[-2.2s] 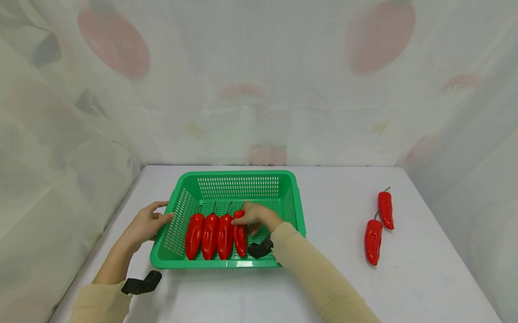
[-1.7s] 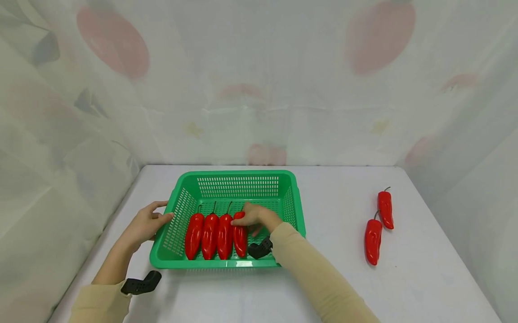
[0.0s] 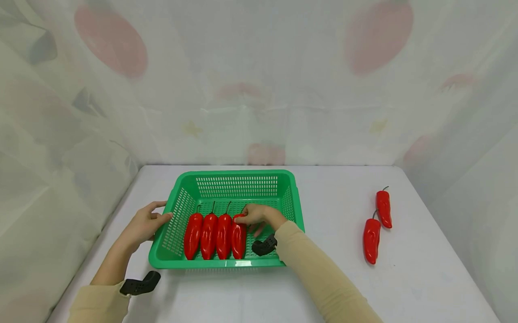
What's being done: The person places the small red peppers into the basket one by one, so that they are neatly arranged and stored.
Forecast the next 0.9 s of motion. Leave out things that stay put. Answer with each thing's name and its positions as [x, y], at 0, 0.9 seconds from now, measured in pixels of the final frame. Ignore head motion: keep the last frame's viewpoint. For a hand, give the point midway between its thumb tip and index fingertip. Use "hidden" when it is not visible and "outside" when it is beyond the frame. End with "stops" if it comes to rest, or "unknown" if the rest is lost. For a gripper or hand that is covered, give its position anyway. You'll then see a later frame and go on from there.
right hand: [233, 223] [235, 208]

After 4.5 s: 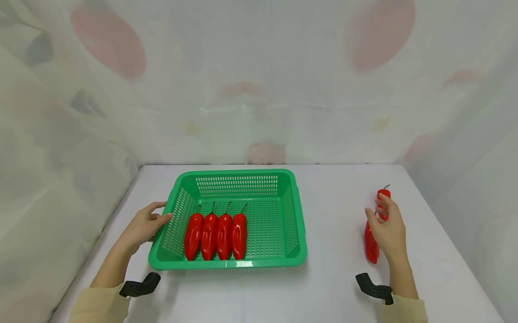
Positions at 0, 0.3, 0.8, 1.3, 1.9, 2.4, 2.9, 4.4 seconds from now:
small red pepper: [371, 240] [371, 240] [371, 240] [372, 240] [372, 240] [369, 236] [361, 225] [321, 195]
right hand: [369, 203] [376, 212] [375, 225] [373, 228] [369, 228] [366, 223] [358, 211] [318, 179]

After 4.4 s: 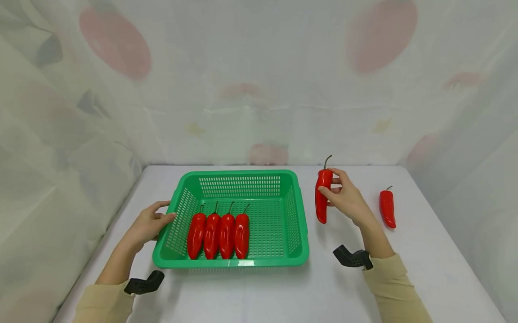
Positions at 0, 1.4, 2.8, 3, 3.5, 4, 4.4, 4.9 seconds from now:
small red pepper: [322, 196] [282, 201] [265, 214] [263, 216] [259, 221] [257, 226] [256, 230] [256, 234]
right hand: [319, 180] [276, 184] [255, 200] [253, 201] [249, 207] [247, 213] [246, 217] [246, 220]

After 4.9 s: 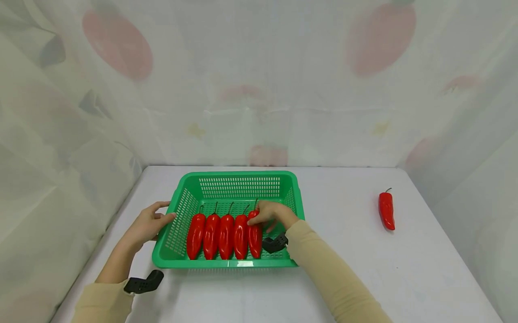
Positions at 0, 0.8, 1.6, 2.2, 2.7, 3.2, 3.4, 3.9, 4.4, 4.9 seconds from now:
right hand: [245, 221] [247, 221] [249, 219] [250, 201] [252, 190] [271, 176] [280, 172] [315, 164] [358, 165] [378, 175]

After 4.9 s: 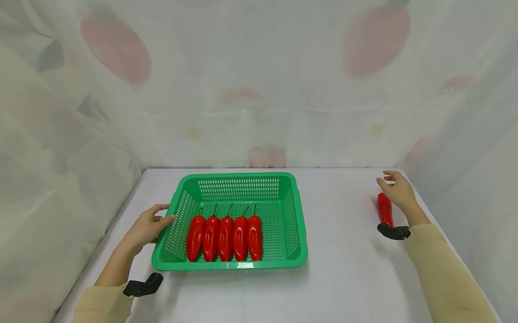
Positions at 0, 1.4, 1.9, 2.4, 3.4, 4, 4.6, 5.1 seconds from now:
small red pepper: [385, 211] [385, 212] [383, 211] [382, 209] [375, 198] [359, 191] [335, 184] [319, 180]
right hand: [377, 175] [385, 203] [382, 204] [382, 201] [373, 187] [357, 178] [334, 170] [317, 166]

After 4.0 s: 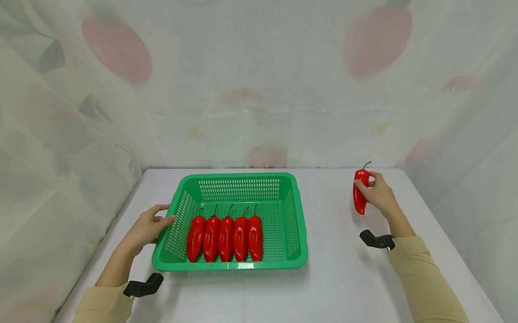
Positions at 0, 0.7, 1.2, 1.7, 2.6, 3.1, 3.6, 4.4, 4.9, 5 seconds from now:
small red pepper: [360, 191] [335, 184] [320, 180] [306, 180] [285, 190] [275, 199] [269, 205] [267, 220] [268, 228] [268, 229]
right hand: [358, 178] [334, 170] [317, 166] [302, 166] [277, 175] [265, 185] [260, 192] [257, 205] [257, 215] [257, 216]

